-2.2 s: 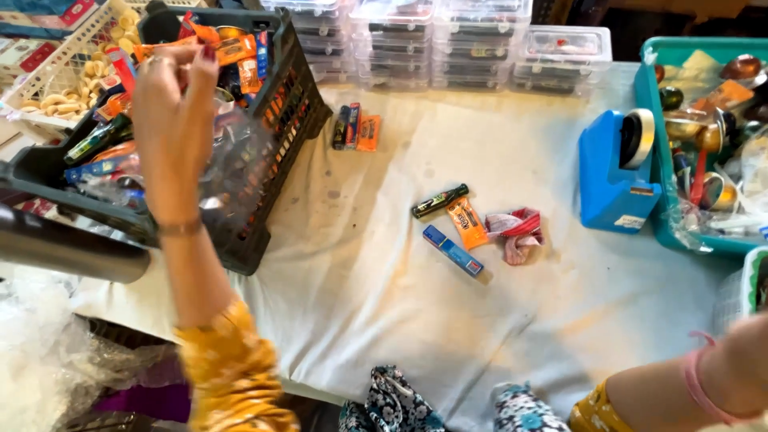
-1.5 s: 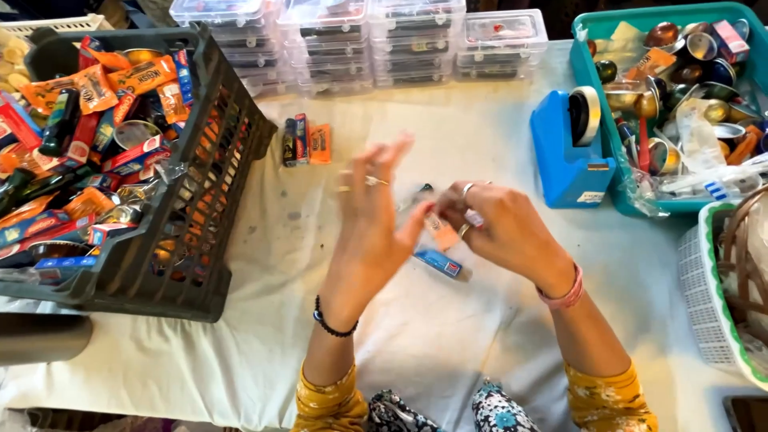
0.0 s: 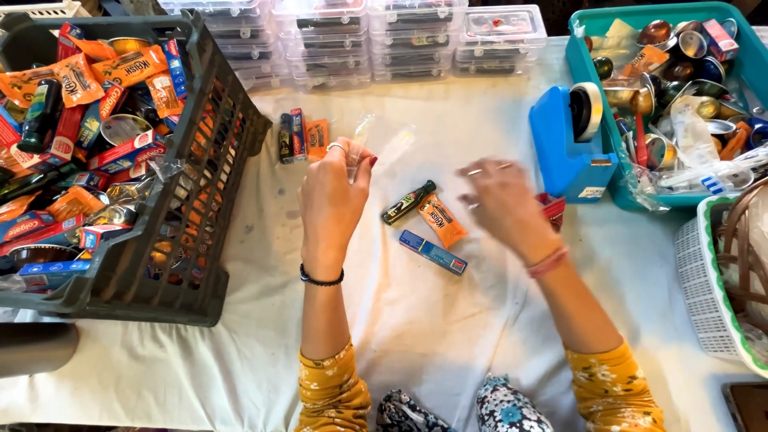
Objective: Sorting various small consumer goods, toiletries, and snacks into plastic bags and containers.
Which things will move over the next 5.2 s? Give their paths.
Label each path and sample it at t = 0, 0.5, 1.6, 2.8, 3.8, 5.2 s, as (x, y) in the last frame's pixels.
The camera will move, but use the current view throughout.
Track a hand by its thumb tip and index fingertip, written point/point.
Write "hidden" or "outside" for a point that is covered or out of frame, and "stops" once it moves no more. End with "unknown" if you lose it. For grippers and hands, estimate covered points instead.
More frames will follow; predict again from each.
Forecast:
clear plastic bag: (378, 142) (395, 182) (410, 208) (418, 231) (404, 214) (418, 220)
small dark green bottle: (408, 202) (419, 195) (466, 153) (437, 188) (372, 225) (397, 227)
small Colgate toothpaste box: (433, 252) (433, 252) (433, 252) (433, 252) (433, 252) (483, 175)
left hand: (369, 157)/(363, 159) (376, 172)/(385, 170) (405, 199)/(407, 200) (416, 211)/(424, 211) (398, 189)/(406, 183) (428, 209)/(444, 188)
right hand: (470, 202)/(461, 172) (442, 204)/(438, 186) (483, 164)/(488, 158) (451, 183)/(471, 156) (443, 185)/(438, 179) (498, 172)/(494, 159)

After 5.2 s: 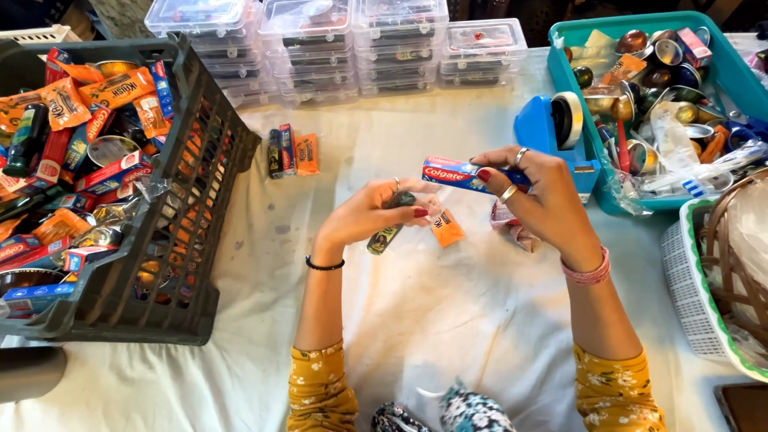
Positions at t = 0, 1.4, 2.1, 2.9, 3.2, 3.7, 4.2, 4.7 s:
clear plastic bag: (410, 223) (422, 212) (425, 216) (427, 222) (392, 197) (394, 204) (407, 218) (424, 216)
small dark green bottle: (389, 226) (401, 223) (407, 228) (406, 229) (370, 214) (372, 222) (383, 230) (390, 228)
small Colgate toothpaste box: (470, 176) (479, 172) (483, 168) (426, 230) (387, 206) (393, 213) (408, 225) (414, 225)
orange sachet: (444, 226) (444, 226) (444, 226) (444, 226) (444, 226) (475, 153) (457, 181) (445, 209)
left hand: (421, 212)/(435, 191) (424, 182)/(439, 170) (431, 199)/(443, 187) (430, 185)/(444, 179) (390, 169)/(393, 158) (396, 180)/(402, 162) (417, 201)/(429, 177) (423, 199)/(438, 177)
right hand: (485, 175)/(481, 162) (485, 156)/(518, 131) (510, 139)/(525, 121) (461, 166)/(456, 175) (441, 192)/(451, 175) (471, 171)/(490, 151) (486, 192)/(467, 166) (467, 197)/(457, 186)

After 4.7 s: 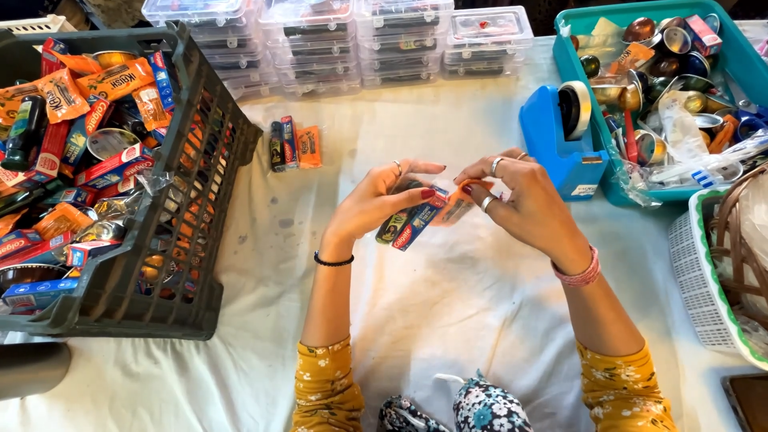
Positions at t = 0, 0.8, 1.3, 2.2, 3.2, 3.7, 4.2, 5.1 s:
clear plastic bag: (428, 211) (412, 183) (404, 183) (423, 208) (365, 142) (407, 190) stops
small dark green bottle: (394, 223) (385, 200) (386, 205) hidden (344, 145) (383, 198) stops
small Colgate toothpaste box: (419, 220) (405, 194) (402, 199) hidden (360, 138) (402, 190) stops
orange sachet: (456, 204) (432, 192) (424, 202) (436, 220) (384, 147) (426, 200) stops
left hand: (427, 194)/(442, 171) (397, 159)/(406, 142) (384, 166)/(394, 156) (429, 211)/(417, 187) (409, 183)/(390, 154) (450, 253)/(432, 210) (221, 421)/(228, 403) outside
right hand: (473, 191)/(462, 180) (450, 199)/(441, 183) (447, 214)/(444, 209) (461, 224)/(461, 204) (456, 215)/(456, 202) (455, 216)/(456, 198) (437, 240)/(425, 214) (440, 242)/(431, 213)

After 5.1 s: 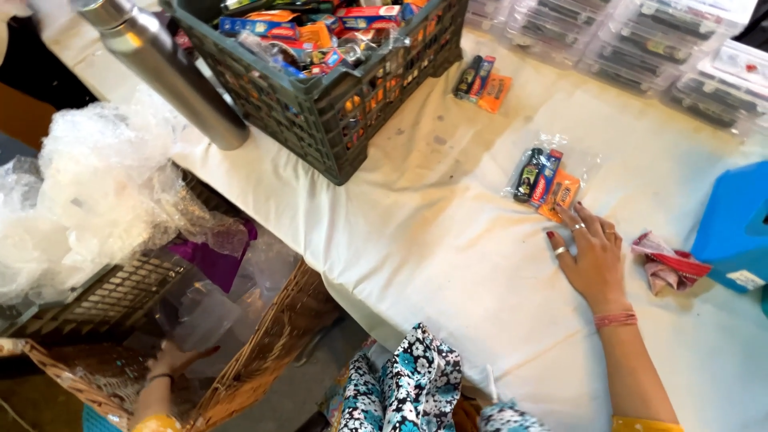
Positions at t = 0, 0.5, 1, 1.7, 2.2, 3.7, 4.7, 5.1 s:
clear plastic bag: (551, 176) (551, 176) (551, 176) (551, 176) (551, 176) (551, 176) (609, 163) (585, 208)
small dark green bottle: (528, 175) (528, 175) (528, 175) (528, 175) (528, 175) hidden (583, 166) (570, 252)
small Colgate toothpaste box: (546, 178) (546, 178) (546, 178) (546, 178) (546, 178) (546, 178) (597, 163) (572, 218)
orange sachet: (560, 196) (560, 196) (560, 196) (560, 196) (560, 196) (560, 196) (622, 165) (591, 185)
clear hinged plastic box: hidden (225, 323) (317, 285) (528, 196) (523, 198) (499, 156) (494, 157) (511, 199)
left hand: (219, 347)/(165, 338) (214, 326)/(200, 313) unknown
right hand: (553, 238)/(562, 207) (551, 240)/(558, 209) (553, 240)/(567, 208) (535, 245)/(563, 209) (542, 244)/(553, 210) (588, 188)/(616, 185) (645, 191)/(665, 163) (611, 207)/(604, 169)

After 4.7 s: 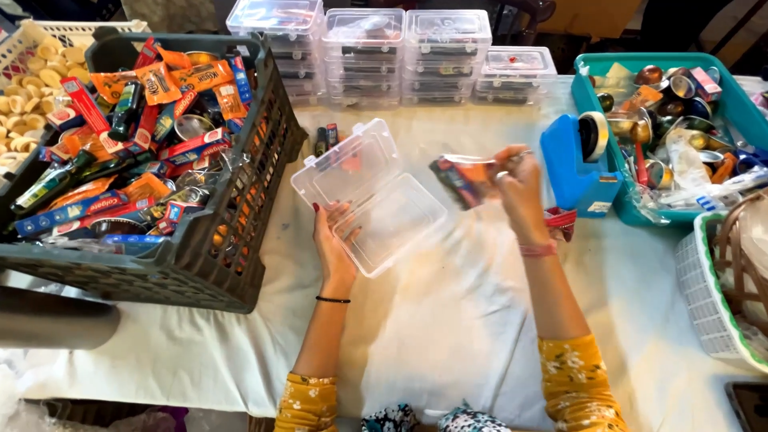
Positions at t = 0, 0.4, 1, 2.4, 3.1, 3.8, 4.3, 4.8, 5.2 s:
clear plastic bag: (468, 179) (478, 238) (404, 256) (412, 258) (424, 249) hidden hidden hidden hidden
small dark green bottle: (450, 185) (483, 267) (419, 274) (420, 276) (430, 263) hidden hidden hidden hidden
small Colgate toothpaste box: (460, 181) (471, 245) (407, 261) (414, 260) (425, 254) hidden hidden hidden hidden
orange sachet: (478, 176) (471, 216) (402, 244) (408, 245) (422, 238) hidden hidden hidden hidden
clear hinged plastic box: (378, 206) (413, 236) (406, 238) (409, 240) (421, 253) (416, 246) (403, 227) (506, 120) (542, 56)
left hand: (319, 211)/(336, 205) (357, 213)/(378, 216) (367, 218)/(371, 215) (386, 246)/(366, 215) (419, 271)/(404, 222) (390, 238)/(386, 213) (400, 240)/(378, 201) (436, 251)/(398, 212) (445, 255)/(412, 212)
right hand: (501, 181)/(501, 156) (490, 214)/(469, 189) (415, 234)/(400, 220) (433, 259)/(420, 237) (462, 236)/(465, 199) (428, 268)/(393, 224) (421, 239)/(409, 215) (524, 142)/(523, 115) (549, 78)/(544, 59)

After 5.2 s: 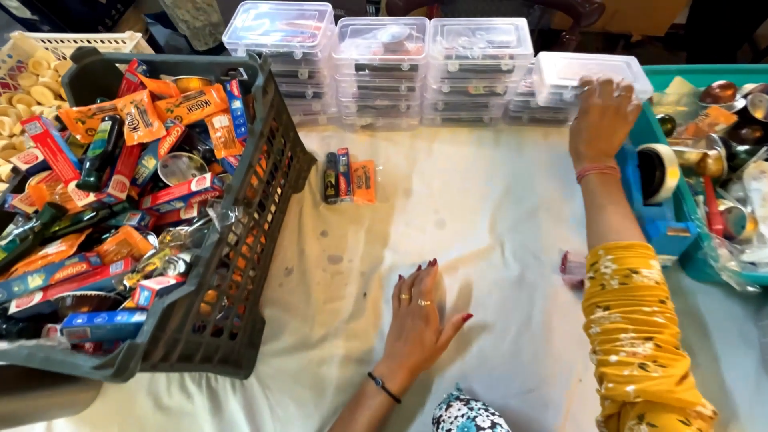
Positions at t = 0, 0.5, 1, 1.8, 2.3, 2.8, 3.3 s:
clear hinged plastic box: (590, 79) (572, 61) (570, 74) stops
clear bag filled with toiletries: (349, 178) (349, 178) (349, 178) (415, 242) (461, 296) (470, 295) (464, 301)
left hand: (468, 317)/(431, 265) (469, 318)/(431, 266) (471, 321)/(434, 267) (457, 306)/(420, 262) (447, 312)/(415, 266) (319, 420)/(319, 409) outside
right hand: (597, 104)/(593, 82) (572, 98)/(562, 70) (391, 163)/(400, 132) (452, 238)/(455, 229) (495, 286)/(489, 266) (504, 285)/(492, 270) (490, 279)/(484, 273)

